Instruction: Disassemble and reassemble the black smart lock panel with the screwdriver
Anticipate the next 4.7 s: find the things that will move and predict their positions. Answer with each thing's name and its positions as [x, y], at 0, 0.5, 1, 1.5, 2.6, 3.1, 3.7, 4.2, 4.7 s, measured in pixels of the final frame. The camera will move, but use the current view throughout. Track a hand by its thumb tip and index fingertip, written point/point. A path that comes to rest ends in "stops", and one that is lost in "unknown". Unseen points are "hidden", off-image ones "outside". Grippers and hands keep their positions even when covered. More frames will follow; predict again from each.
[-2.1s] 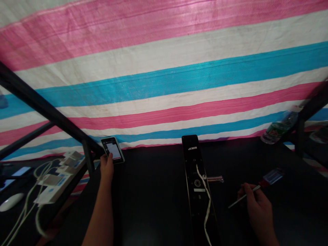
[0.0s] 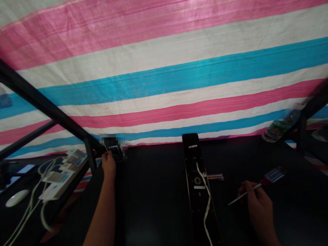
screwdriver with purple and red handle: [261, 184] [261, 184] [262, 184] [263, 184] [241, 182] [207, 181] [227, 183] [244, 176] [225, 130]
left hand: [114, 151]/[110, 151] [112, 151]/[109, 151] [109, 140]/[105, 140] unknown
right hand: [244, 181]/[243, 186] [243, 181]/[242, 186] [245, 181]/[242, 187] [245, 180]/[242, 186] [220, 177]/[212, 179] [196, 181]/[194, 185] [208, 180]/[203, 182] [232, 172]/[222, 179] [211, 128]/[205, 133]

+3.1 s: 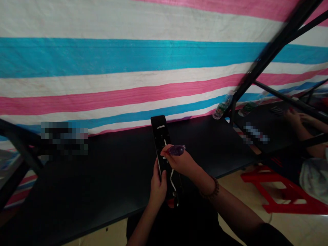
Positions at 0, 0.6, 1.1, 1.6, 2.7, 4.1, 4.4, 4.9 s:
screwdriver with purple and red handle: [171, 152] [184, 149] [194, 142] [184, 111] [166, 101] [168, 99] [164, 101] [163, 102]
left hand: [164, 169]/[157, 158] [163, 169]/[157, 159] [160, 159]/[162, 159] [147, 166]/[149, 159] [165, 170]/[162, 157] stops
right hand: [162, 153]/[160, 157] [171, 150]/[167, 153] [187, 141]/[181, 148] [174, 110]/[169, 115] [162, 105]/[159, 106] [163, 101]/[162, 101] [160, 104]/[158, 103] [160, 105]/[159, 103]

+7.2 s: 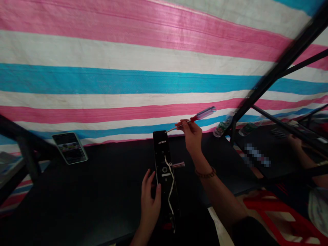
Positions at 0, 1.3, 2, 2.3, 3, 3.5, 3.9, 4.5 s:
screwdriver with purple and red handle: [192, 120] [194, 164] [190, 164] stops
black lock back plate: [166, 175] [166, 175] [165, 174] [168, 174] [201, 158] [208, 161] [203, 165] [204, 166]
small metal plate with hole: hidden hidden hidden hidden hidden [166, 174] [165, 173] [141, 189]
left hand: [158, 182]/[156, 172] [147, 181]/[148, 179] [164, 152]/[165, 150] [167, 153]/[170, 151] [175, 163]/[178, 146] [159, 170]/[164, 165] [163, 170]/[164, 166] [140, 186]/[140, 182]
right hand: [182, 122]/[180, 122] [192, 163]/[192, 169] [191, 165]/[190, 165] [188, 171]/[185, 167] [219, 207]/[205, 212] [207, 158]/[205, 159] [204, 163]/[204, 161] [163, 171]/[160, 169]

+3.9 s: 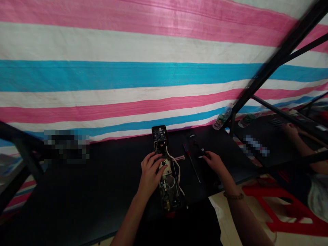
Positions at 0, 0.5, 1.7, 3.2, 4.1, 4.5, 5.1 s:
white connector cable: [179, 169] [179, 169] hidden hidden [196, 159] [190, 165] [190, 161]
small metal plate with hole: [165, 167] [143, 183] stops
left hand: [164, 164]/[165, 160] [142, 181]/[142, 177] [155, 143]/[157, 144] [168, 183]/[155, 170] [169, 183]/[157, 170] [164, 182]/[156, 172] [160, 181]/[155, 172]
right hand: [204, 156]/[204, 154] [164, 165]/[161, 163] [161, 155]/[157, 155] [168, 143]/[166, 141] [190, 130]/[190, 129] [186, 149]/[184, 145] [193, 167]/[189, 165]

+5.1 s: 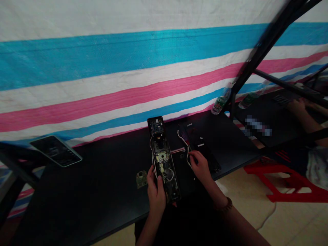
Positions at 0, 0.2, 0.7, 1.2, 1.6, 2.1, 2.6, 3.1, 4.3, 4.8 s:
left hand: [158, 175]/[153, 166] [159, 175]/[155, 166] [159, 174]/[154, 165] [158, 174]/[157, 166] [155, 175]/[156, 169] [158, 175]/[156, 171] stops

